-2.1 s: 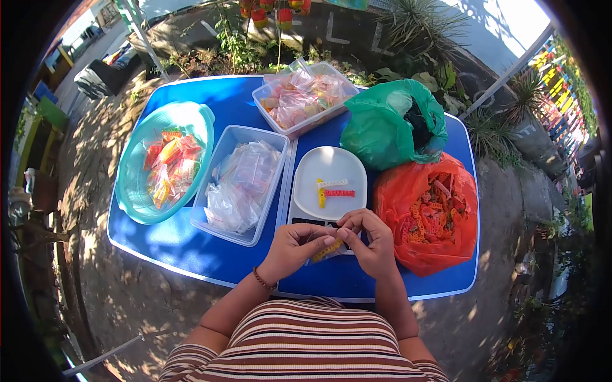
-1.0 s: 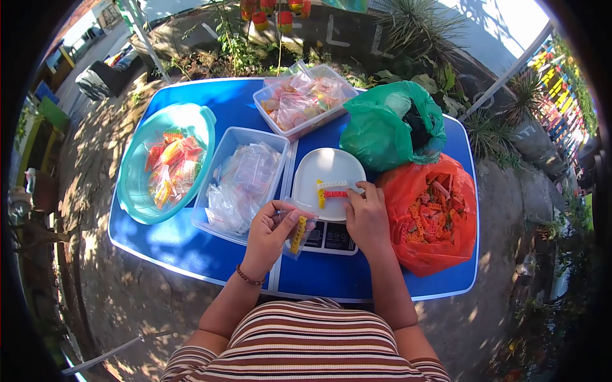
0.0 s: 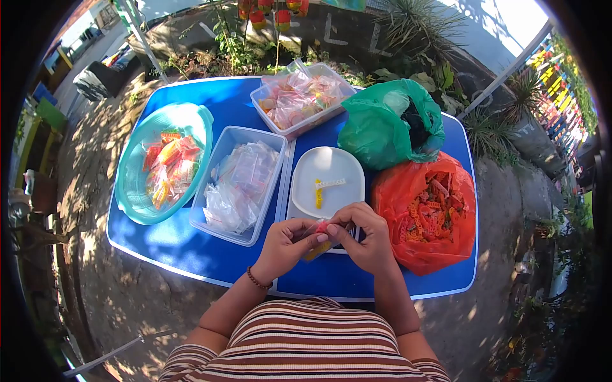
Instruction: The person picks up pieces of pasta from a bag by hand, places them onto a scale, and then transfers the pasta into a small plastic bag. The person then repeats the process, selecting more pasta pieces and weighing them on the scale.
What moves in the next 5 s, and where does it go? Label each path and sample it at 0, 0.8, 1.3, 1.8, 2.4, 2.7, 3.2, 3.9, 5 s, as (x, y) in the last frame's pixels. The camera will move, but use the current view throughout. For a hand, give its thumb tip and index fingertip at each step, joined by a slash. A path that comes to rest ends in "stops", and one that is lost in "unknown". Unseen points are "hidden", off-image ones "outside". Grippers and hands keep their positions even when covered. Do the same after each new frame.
small clear plastic bag: (318, 244) (315, 237) (317, 242) (323, 248) (329, 251) (326, 242) (310, 242) (333, 254) (335, 261)
red pasta piece: (322, 228) (314, 240) (309, 246) (316, 252) (325, 255) (322, 248) (309, 248) hidden hidden
white pasta piece: (333, 182) (337, 206) (328, 214) (330, 221) hidden hidden hidden hidden hidden
yellow pasta piece: (318, 194) (318, 194) (318, 194) (318, 194) (318, 194) (318, 194) (318, 192) (346, 240) hidden
left hand: (322, 238)/(325, 228) (311, 231)/(311, 221) (318, 232)/(319, 220) (324, 237)/(328, 231) (324, 234)/(336, 237) (317, 224)/(330, 226) (309, 227)/(313, 223) (345, 256)/(342, 242) (341, 243)/(351, 234)
right hand: (335, 224)/(333, 225) (346, 202)/(349, 185) (331, 217)/(340, 207) (336, 222)/(339, 213) (335, 234)/(337, 228) (335, 213)/(335, 205) (319, 201)/(324, 189) (347, 241)/(352, 229) (347, 260)/(352, 251)

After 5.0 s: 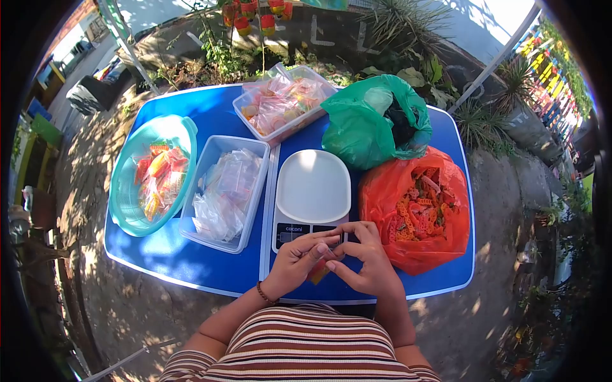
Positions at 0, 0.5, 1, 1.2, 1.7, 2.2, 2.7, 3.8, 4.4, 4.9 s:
small clear plastic bag: (320, 265) (327, 260) (330, 260) (331, 256) (331, 263) (301, 238) (192, 240) hidden hidden hidden
left hand: (325, 246)/(337, 237) (324, 256)/(326, 246) (325, 260)/(324, 255) (326, 260)/(325, 253) (325, 254)/(323, 247) (287, 247)/(288, 234) (192, 253)/(183, 239) (302, 240)/(304, 213) (343, 259)/(357, 236) (374, 225)/(389, 218)
right hand: (333, 263)/(337, 254) (341, 260)/(347, 251) (338, 262)/(340, 257) (336, 258)/(337, 253) (342, 254)/(348, 251) (302, 245)/(306, 230) (205, 249)/(193, 235) (391, 238)/(393, 223) (409, 228)/(416, 209) (409, 229)/(411, 212)

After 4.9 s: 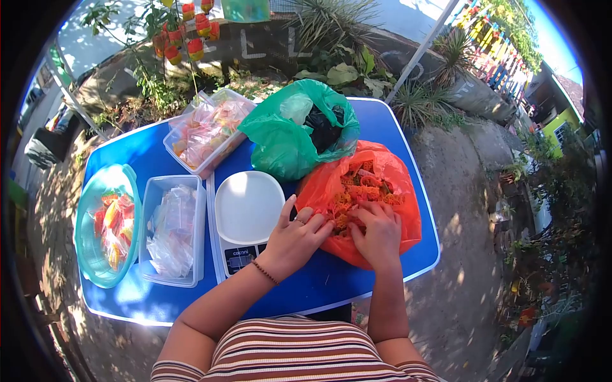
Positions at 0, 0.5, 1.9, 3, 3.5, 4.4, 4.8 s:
yellow pasta piece: hidden hidden hidden (255, 208) (263, 214) (270, 218) (268, 221)
left hand: (315, 232)/(329, 222) (311, 231)/(316, 204) (326, 244)/(323, 204) (234, 272)/(238, 262) (274, 278)/(266, 258) (291, 286)/(271, 255) (291, 284)/(271, 256)
right hand: (354, 228)/(351, 211) (333, 221)/(331, 208) (334, 206)/(332, 197) (257, 215)/(251, 201) (265, 221)/(259, 205) (272, 226)/(266, 210) (271, 228)/(264, 212)

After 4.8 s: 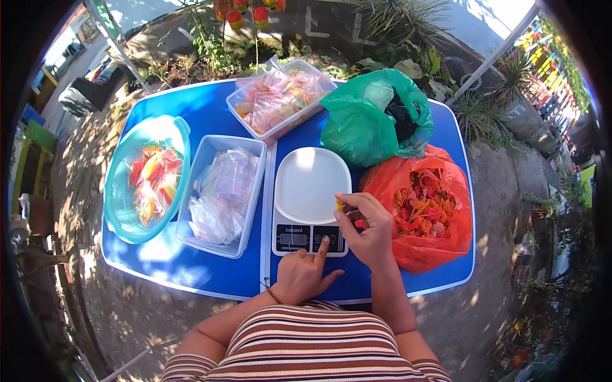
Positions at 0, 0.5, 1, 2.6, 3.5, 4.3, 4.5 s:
yellow pasta piece: (339, 204) (343, 207) (342, 208) (347, 211) hidden (337, 198) (312, 180)

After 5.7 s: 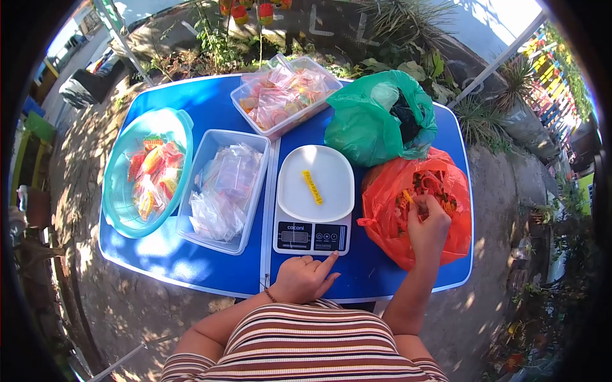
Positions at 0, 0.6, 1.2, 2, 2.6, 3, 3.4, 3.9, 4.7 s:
yellow pasta piece: (407, 197) (323, 181) (317, 185) stops
orange pasta piece: hidden hidden hidden hidden (380, 198) (324, 183) stops
right hand: (414, 206)/(417, 200) (334, 197)/(334, 194) (420, 199)/(422, 195) (403, 212)/(408, 206) (398, 207)/(401, 200) (347, 200)/(345, 191) (424, 209)/(422, 199) (428, 217)/(426, 211) (338, 198)/(339, 186)

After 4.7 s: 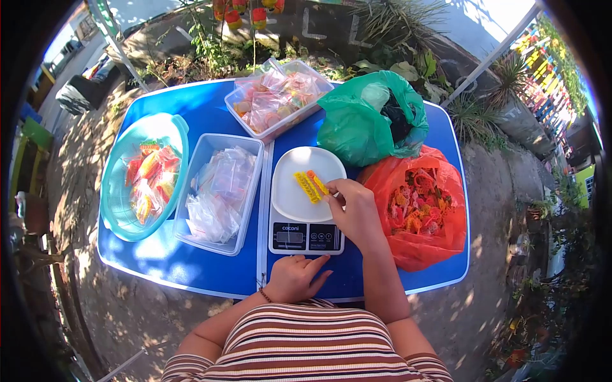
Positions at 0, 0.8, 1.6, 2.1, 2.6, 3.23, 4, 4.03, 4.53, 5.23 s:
orange pasta piece: (318, 181) (318, 181) (318, 181) (318, 181) (318, 181) (318, 181) (324, 188) (324, 189) (328, 193) (327, 199)
yellow pasta piece: (319, 188) (310, 177) (310, 177) (310, 177) (310, 177) (310, 177) (307, 175) (307, 175) (315, 178) (317, 184)
right hand: (331, 198)/(331, 186) (334, 244)/(331, 236) (331, 253)/(329, 236) (328, 251)/(326, 238) (328, 252)/(327, 238) (328, 248)/(327, 234) (312, 197)/(311, 188) (312, 197)/(311, 188) (319, 199)/(321, 190) (321, 203)/(322, 196)

